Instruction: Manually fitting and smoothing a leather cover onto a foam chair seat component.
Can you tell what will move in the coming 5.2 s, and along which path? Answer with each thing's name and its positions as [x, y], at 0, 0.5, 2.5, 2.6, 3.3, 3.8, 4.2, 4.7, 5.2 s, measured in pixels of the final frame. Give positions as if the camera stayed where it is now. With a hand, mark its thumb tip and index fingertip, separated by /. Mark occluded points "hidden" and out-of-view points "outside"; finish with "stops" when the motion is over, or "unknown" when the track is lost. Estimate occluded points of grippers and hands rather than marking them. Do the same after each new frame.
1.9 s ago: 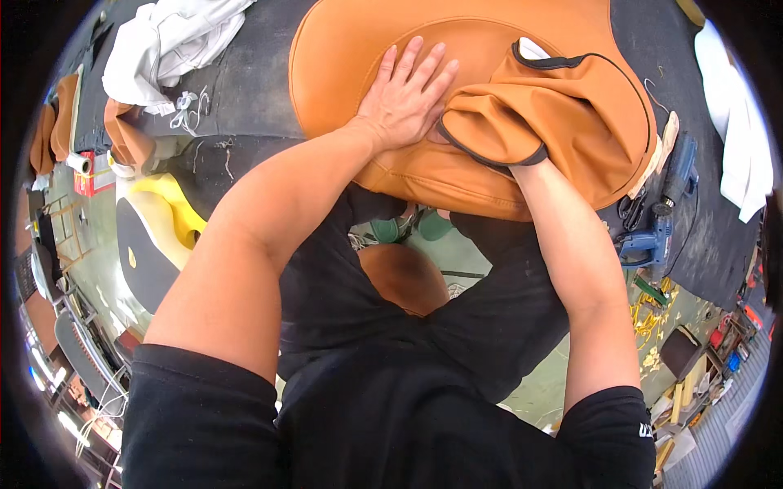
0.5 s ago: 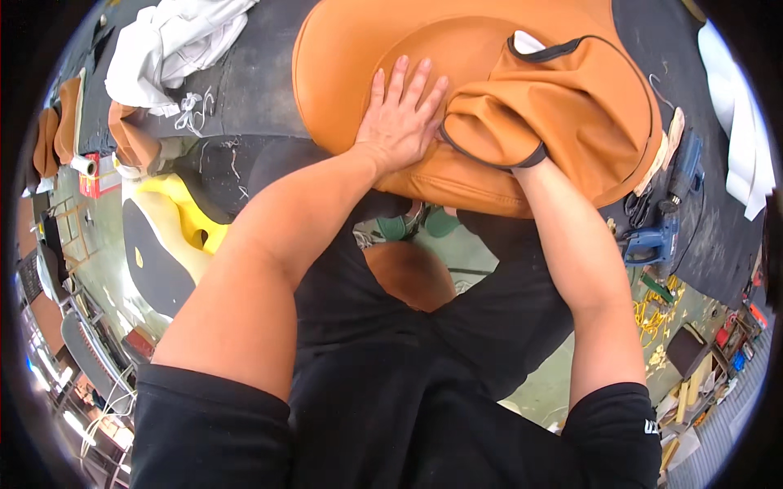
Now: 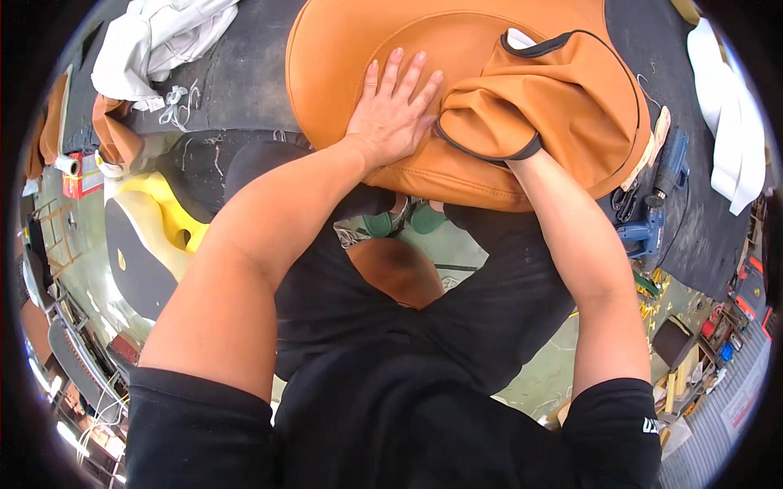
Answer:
tan leather-covered foam chair seat: [465, 86] [443, 87] [443, 68] [443, 69] [438, 67] [430, 74] [417, 60] [409, 54] [384, 64]
left hand: [430, 115]/[439, 74] [417, 120]/[419, 77] [385, 165]/[352, 198] [387, 153]/[347, 189] [354, 126]/[330, 150] [347, 130]/[343, 147] [308, 120]/[286, 139] [304, 114]/[270, 140] [304, 118]/[275, 143]
right hand: [444, 117]/[433, 90] [428, 145]/[420, 99] [433, 127]/[428, 106] [430, 126]/[426, 104] [406, 113]/[407, 95] [390, 113]/[401, 100] [359, 110]/[368, 94] [325, 199]/[318, 147] [304, 93]/[252, 39]

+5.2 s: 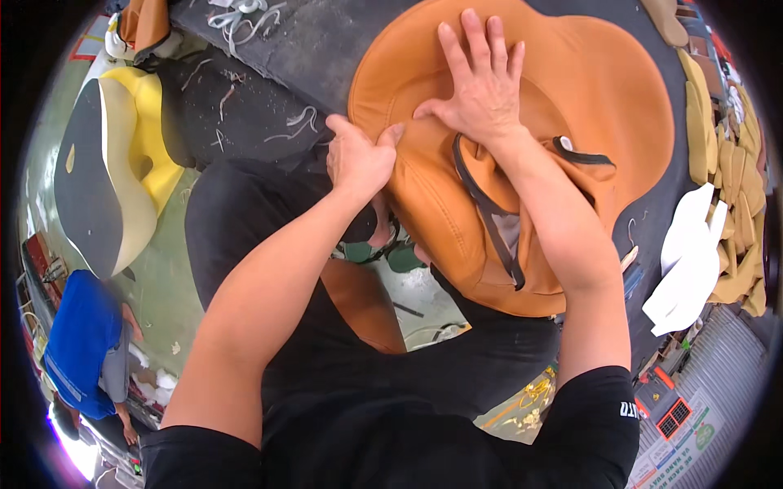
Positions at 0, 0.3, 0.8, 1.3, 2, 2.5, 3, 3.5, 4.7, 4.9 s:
tan leather-covered foam chair seat: [511, 147] [517, 148] [520, 151] [521, 147] [513, 143] [522, 146] [526, 144] stops
left hand: [397, 129]/[345, 130] [399, 128]/[344, 126] [399, 127]/[349, 90] [400, 122]/[351, 89] [394, 127]/[345, 93] [400, 126]/[348, 92] [402, 124]/[350, 89] [409, 107]/[354, 38] [415, 102]/[362, 36] [415, 91]/[364, 35]
right hand: [419, 110]/[436, 27] [413, 97]/[428, 30] [401, 102]/[383, 38] [399, 102]/[385, 40] [424, 101]/[391, 49] [450, 87]/[420, 27] [433, 82]/[418, 25] [450, 94]/[499, 24] [442, 74]/[485, 19] [450, 68]/[493, 16]

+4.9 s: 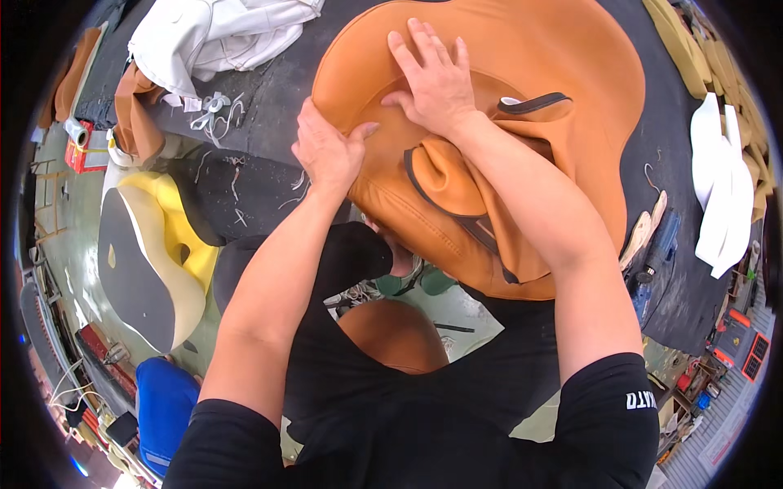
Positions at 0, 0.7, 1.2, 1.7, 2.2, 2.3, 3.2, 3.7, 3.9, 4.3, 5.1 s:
tan leather-covered foam chair seat: [485, 127] [484, 128] [488, 127] [483, 134] [487, 133] [489, 136] [485, 132] [490, 136] [493, 134] [503, 148] [513, 168]
left hand: [372, 128]/[310, 99] [359, 128]/[303, 100] [440, 141]/[473, 115] [455, 135]/[487, 112] [439, 131]/[461, 102] [422, 132]/[441, 103] [342, 147]/[278, 135] [358, 125]/[291, 107] [356, 138]/[291, 129] [395, 202]/[329, 187] [474, 177]/[501, 149]
right hand: [390, 95]/[394, 35] [409, 83]/[396, 40] [473, 169]/[471, 148] [473, 186]/[474, 163] [472, 189]/[473, 167] [474, 189]/[474, 168] [473, 185]/[472, 164] [473, 189]/[483, 164] [446, 275]/[460, 267] [516, 186]/[526, 160] [522, 237]/[530, 220]

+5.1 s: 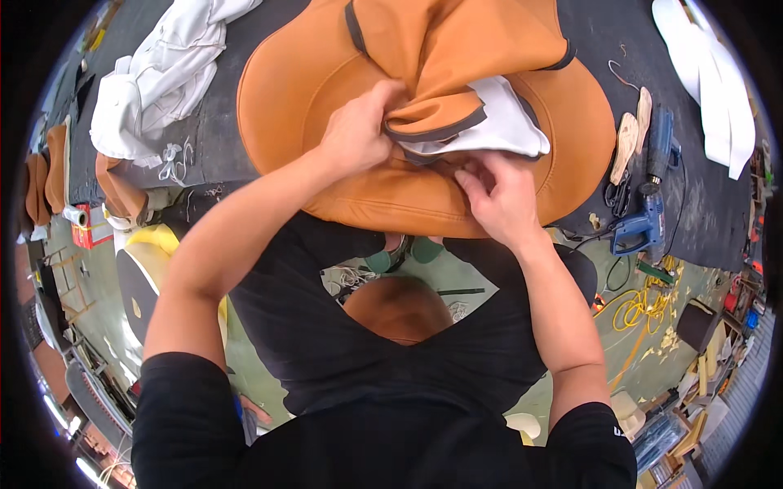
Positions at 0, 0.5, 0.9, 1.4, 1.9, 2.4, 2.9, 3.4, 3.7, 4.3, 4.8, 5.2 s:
tan leather-covered foam chair seat: [428, 105] [452, 110] [453, 111] [470, 114] [454, 108] [444, 109] [441, 113] [440, 110] [438, 108] [436, 108] [448, 109] [452, 110]
left hand: [392, 129]/[408, 91] [458, 178]/[477, 136] [421, 144]/[437, 133] [456, 168]/[473, 114] [415, 152]/[428, 145] [407, 156]/[425, 149] [407, 150]/[424, 146] [425, 165]/[428, 156] [426, 156]/[433, 150] [439, 161]/[429, 152] [469, 175]/[468, 166] [477, 168]/[460, 153]
right hand: [466, 175]/[472, 153] [490, 141]/[489, 133] [475, 152]/[486, 125] [489, 157]/[485, 151] [493, 176]/[507, 150] [454, 214]/[465, 191] [453, 214]/[459, 192] [454, 213]/[459, 195] [455, 212]/[459, 193] [454, 206]/[460, 191] [466, 228]/[474, 208] [518, 226]/[525, 218]

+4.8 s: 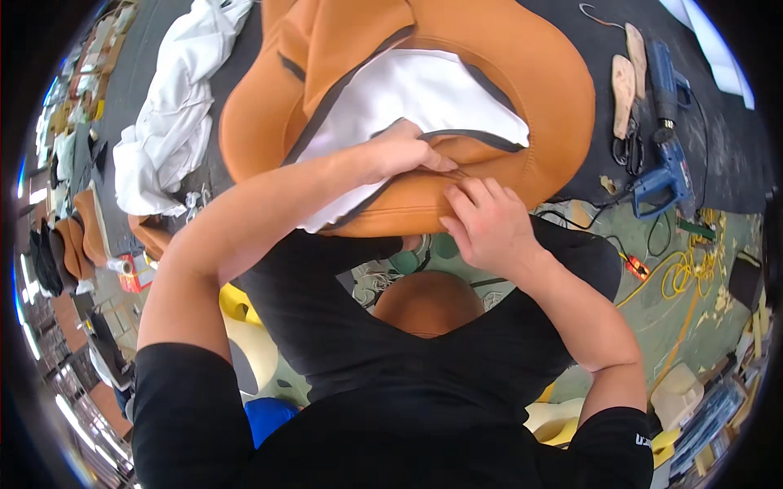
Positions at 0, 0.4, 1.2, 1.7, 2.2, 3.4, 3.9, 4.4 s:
tan leather-covered foam chair seat: [406, 105] [413, 104] [400, 112] [386, 107] [371, 97] [387, 106] [396, 106] [389, 112]
left hand: [447, 164]/[448, 155] [457, 155]/[439, 143] [433, 178]/[420, 155] [423, 177]/[398, 161] [417, 157]/[399, 149] [372, 154]/[346, 127] [382, 152]/[365, 133] [398, 157]/[388, 137]
right hand: [453, 219]/[455, 197] [512, 205]/[519, 195] [570, 100]/[568, 89] [464, 158]/[490, 142] [382, 131]/[379, 112] [362, 125]/[381, 101] [312, 134]/[329, 106] [448, 90]/[458, 82]

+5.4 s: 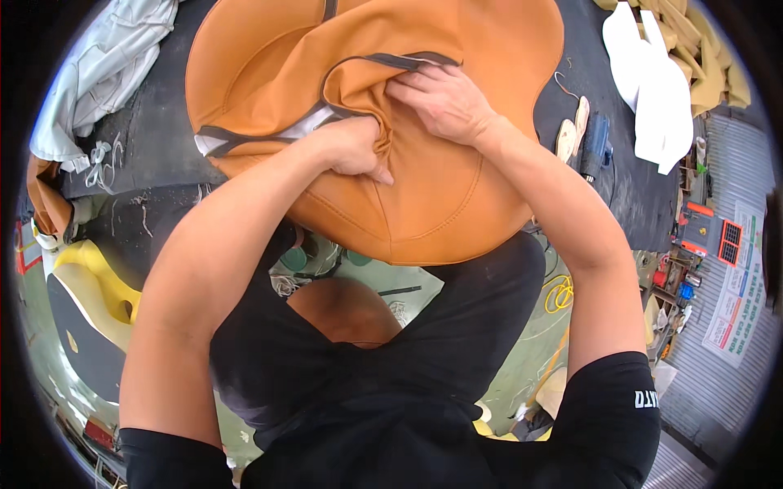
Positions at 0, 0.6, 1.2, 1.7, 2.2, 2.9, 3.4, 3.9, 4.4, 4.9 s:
tan leather-covered foam chair seat: [382, 115] [392, 115] [381, 122] [383, 124] [386, 124] [386, 128] [386, 129] [396, 80] stops
left hand: [385, 176]/[365, 148] [393, 172]/[375, 142] [378, 176]/[368, 138] [379, 179]/[368, 138] [386, 176]/[374, 139] [383, 168]/[370, 140] [381, 158]/[374, 141] [383, 98]/[375, 83] [378, 91]/[370, 76] [386, 108]/[378, 78]
right hand: [409, 99]/[391, 87] [388, 72]/[373, 38] [372, 91]/[359, 68] [393, 116]/[382, 85] [407, 128]/[399, 96] [402, 138]/[405, 106] [400, 154]/[411, 125] [405, 91]/[418, 66] [404, 88]/[417, 61] [401, 113]/[414, 85]

